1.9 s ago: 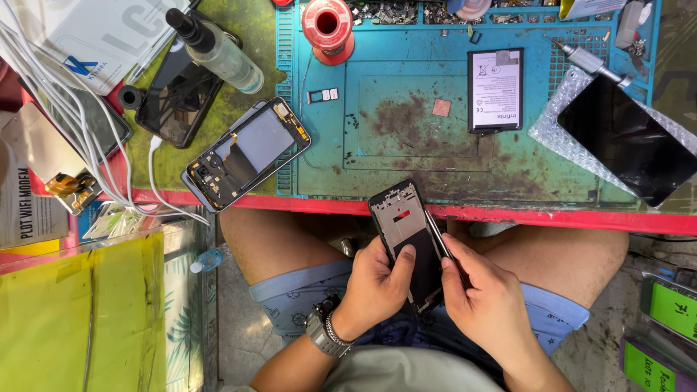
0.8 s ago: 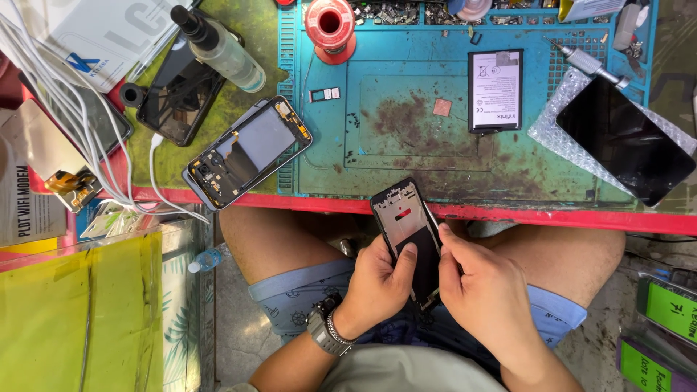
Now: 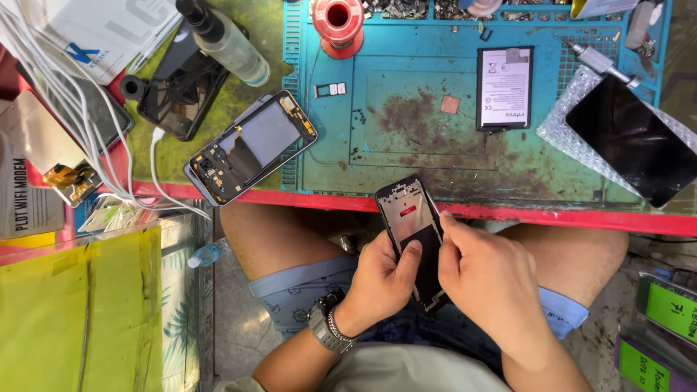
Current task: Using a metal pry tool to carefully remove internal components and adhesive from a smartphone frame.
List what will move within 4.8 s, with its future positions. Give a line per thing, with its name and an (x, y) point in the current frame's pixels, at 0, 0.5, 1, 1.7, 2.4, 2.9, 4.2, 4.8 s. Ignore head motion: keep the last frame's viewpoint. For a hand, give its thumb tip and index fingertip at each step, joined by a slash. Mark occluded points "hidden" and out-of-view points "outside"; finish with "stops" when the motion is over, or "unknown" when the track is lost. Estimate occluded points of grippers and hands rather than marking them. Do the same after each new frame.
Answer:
thin metal pry tool: (438, 219) (442, 214) (439, 216) (438, 210) (436, 204) (438, 208) (436, 216) (433, 210)
left hand: (415, 241)/(427, 236) (415, 242)/(418, 250) (414, 240)/(427, 232) (415, 242)/(424, 243) (415, 240)/(425, 235) (414, 243)/(421, 246) (412, 241)/(428, 235) (415, 241)/(430, 227)

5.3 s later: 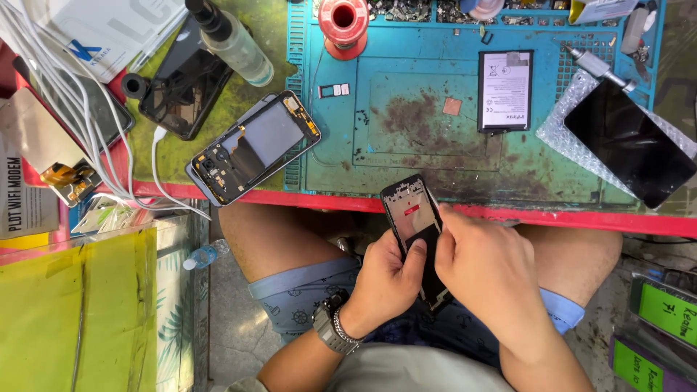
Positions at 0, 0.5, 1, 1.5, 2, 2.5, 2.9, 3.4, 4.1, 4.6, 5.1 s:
smartphone mid-frame: (418, 238) (417, 241) (410, 242) (407, 242) (393, 239) (384, 241) (387, 240) (386, 239) stops
thin metal pry tool: (438, 207) (438, 208) (431, 195) (432, 196) (421, 190) (465, 230) (447, 220) (441, 211) (447, 206) stops
left hand: (419, 243)/(428, 247) (416, 241)/(428, 237) (406, 240)/(410, 245) (400, 229)/(403, 242) (387, 229)/(382, 237) (372, 242)/(358, 202) (376, 242)/(365, 195) (374, 240)/(366, 192) stops
right hand: (453, 234)/(440, 206) (453, 230)/(441, 205) (445, 215)/(433, 206) (444, 218)/(434, 203) (439, 206)/(427, 199) (468, 238)/(461, 216) (459, 237)/(449, 219) (459, 233)/(449, 215) (465, 222)/(451, 220) (466, 224)/(451, 220) (463, 224)/(449, 213)

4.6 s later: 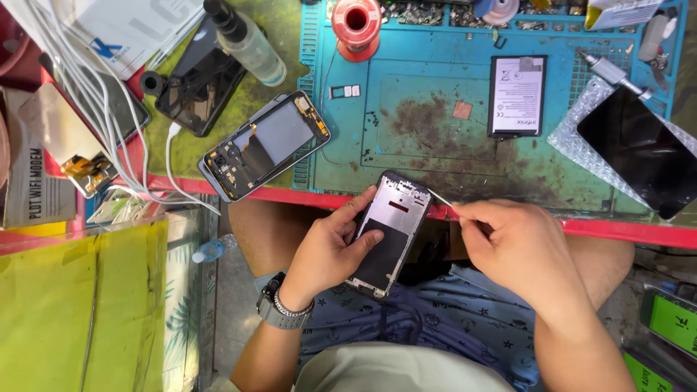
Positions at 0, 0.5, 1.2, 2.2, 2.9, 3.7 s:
smartphone mid-frame: (388, 233) (388, 234) (387, 232) (386, 235) (382, 236) (379, 250)
thin metal pry tool: (450, 205) (449, 206) (438, 200) (414, 195) (404, 190) (430, 205)
right hand: (470, 225)/(455, 221) (467, 225)/(453, 213) (451, 220)/(434, 213) (433, 213)/(419, 206) (428, 201)/(410, 197) (435, 208)/(420, 206)

